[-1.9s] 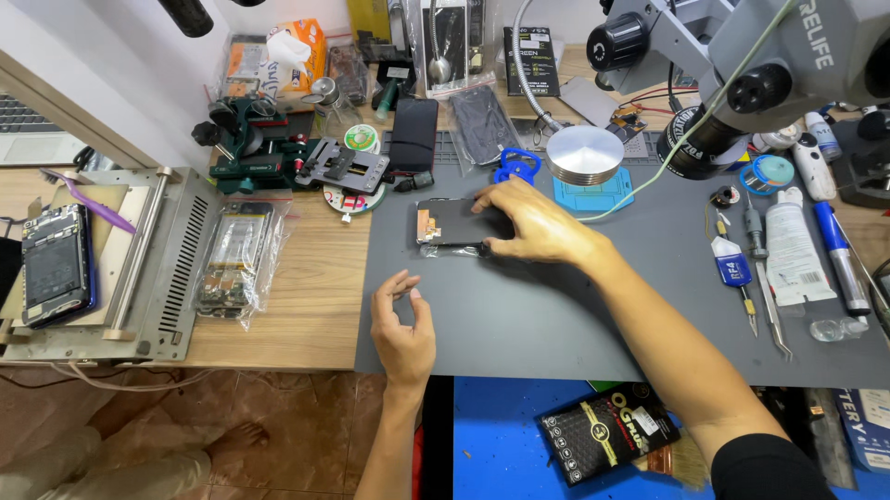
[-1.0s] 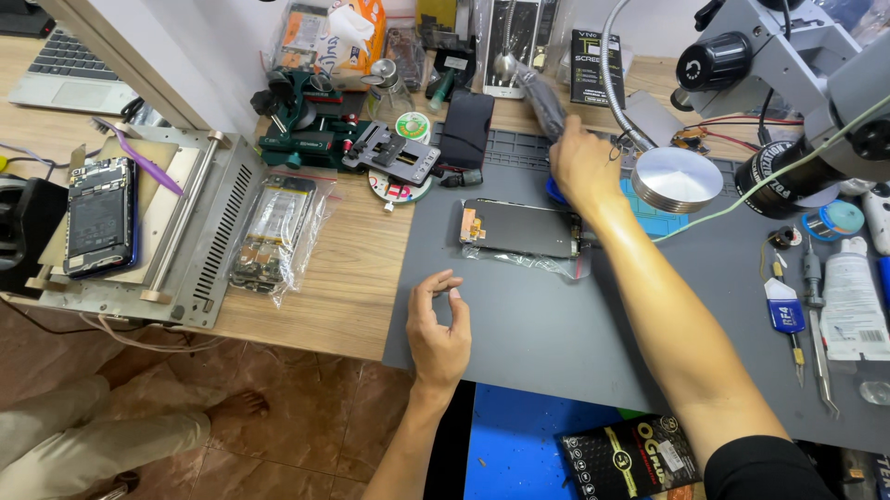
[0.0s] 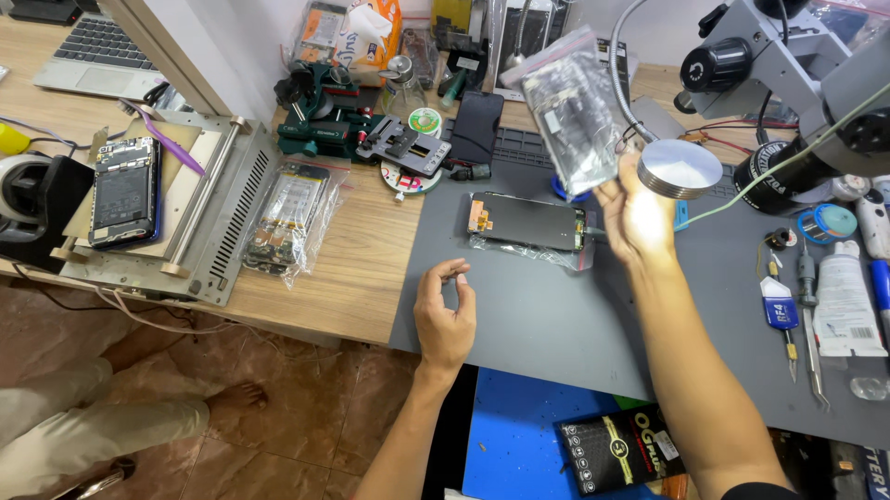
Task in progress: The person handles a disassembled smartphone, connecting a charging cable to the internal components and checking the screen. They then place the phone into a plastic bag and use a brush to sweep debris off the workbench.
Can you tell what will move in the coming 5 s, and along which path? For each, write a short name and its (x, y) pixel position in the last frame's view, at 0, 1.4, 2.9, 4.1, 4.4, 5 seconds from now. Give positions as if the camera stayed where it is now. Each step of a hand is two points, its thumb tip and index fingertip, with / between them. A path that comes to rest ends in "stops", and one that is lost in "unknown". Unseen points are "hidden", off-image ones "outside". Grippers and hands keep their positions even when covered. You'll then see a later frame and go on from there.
phone body in clear zip bag: (570, 117) (545, 272) (516, 291) (480, 275) (476, 277) (468, 275)
left hand: (459, 279)/(461, 262) (526, 303)/(517, 260) (554, 325)/(482, 248) (480, 320)/(501, 277) (478, 322)/(488, 273) (473, 320)/(478, 262)
right hand: (623, 155)/(626, 140) (571, 306)/(555, 289) (546, 338)/(543, 318) (672, 306)/(662, 292) (639, 293)/(644, 290) (679, 325)/(676, 303)

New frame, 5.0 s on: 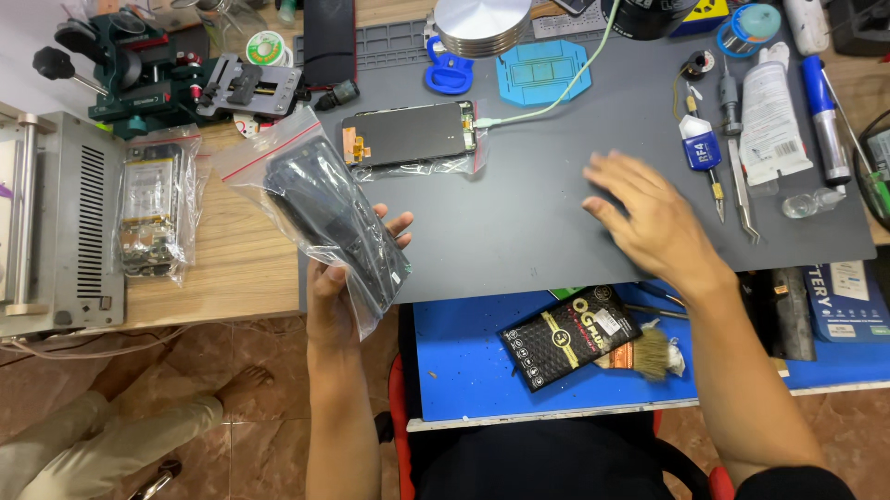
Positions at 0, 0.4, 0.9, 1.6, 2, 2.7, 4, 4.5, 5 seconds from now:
paintbrush with red-tipped wooden handle: (629, 356) (629, 356) (629, 356) (629, 356) (625, 353) (775, 217) (698, 246) (705, 306) (600, 253)
crumpled white tissue: (674, 357) (674, 357) (674, 357) (674, 357) (703, 352) (759, 342) (728, 360) stops
left hand: (344, 267)/(354, 198) (337, 270)/(346, 206) (345, 269)/(349, 209) (348, 250)/(344, 207) (353, 250)/(351, 209) (362, 249)/(363, 210) (370, 249)/(366, 213) (365, 251)/(351, 210) (368, 248)/(353, 208)
right hand: (589, 201)/(586, 176) (556, 353)/(542, 331) (535, 318)/(523, 276) (750, 200)/(743, 196) (608, 379)/(619, 323) (748, 242)/(765, 202) (688, 268)/(648, 226) (693, 306)/(639, 302) (583, 256)/(548, 254)

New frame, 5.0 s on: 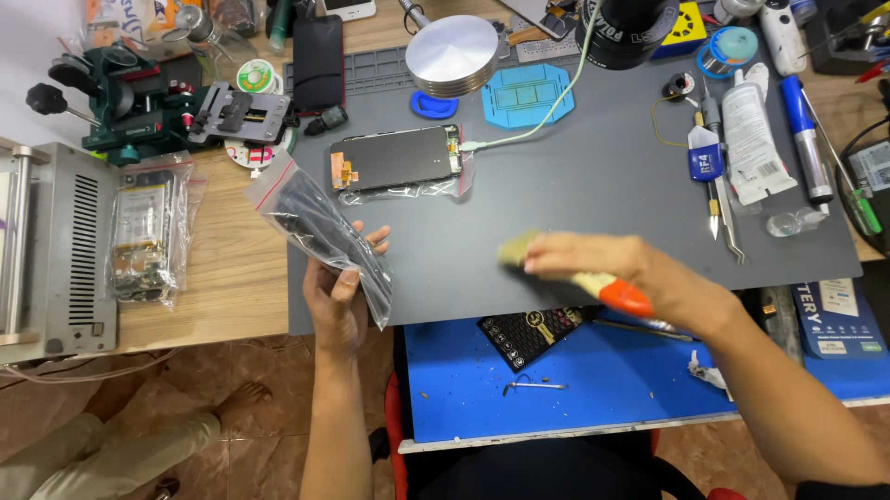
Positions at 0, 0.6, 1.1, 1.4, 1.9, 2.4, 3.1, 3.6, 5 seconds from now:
phone body in clear zip bag: (324, 233) (321, 233) (300, 236) (302, 236) (287, 244) (293, 244) (288, 243) (290, 237) (297, 239)
paintbrush with red-tipped wooden handle: (581, 275) (652, 284) (582, 337) (500, 253) (501, 389) (520, 408) (530, 414) (576, 381) (621, 373)
left hand: (356, 270)/(342, 229) (354, 266)/(346, 228) (334, 261)/(332, 231) (333, 264)/(323, 225) (320, 267)/(313, 237) (324, 266)/(317, 233) (322, 265)/(321, 237) (327, 265)/(322, 235) (330, 268)/(327, 235)
right hand: (567, 277)/(533, 275) (630, 306)/(589, 271) (582, 341)/(549, 350) (460, 271)/(458, 240) (472, 409)/(464, 377) (494, 419)/(491, 392) (524, 428)/(507, 411) (551, 390)/(545, 368) (595, 379)/(591, 359)

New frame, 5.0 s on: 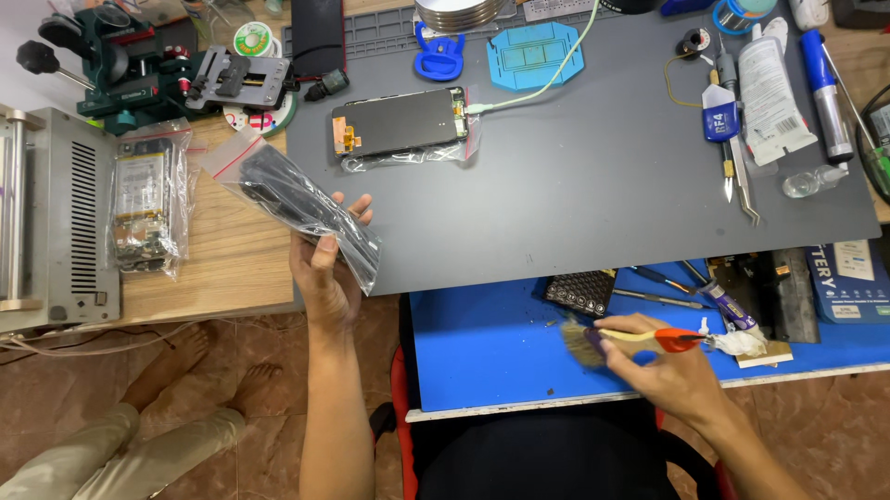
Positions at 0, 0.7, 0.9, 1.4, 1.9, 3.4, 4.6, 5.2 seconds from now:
paintbrush with red-tipped wooden handle: (629, 340) (522, 344) (576, 345) (602, 334) (605, 325) (608, 168) (685, 235) (634, 355)
right hand: (603, 348)/(598, 329) (506, 315)/(492, 306) (568, 324)/(547, 306) (573, 338)/(572, 319) (576, 331)/(566, 308) (599, 175)/(583, 153) (725, 267)/(655, 212) (611, 394)/(568, 340)

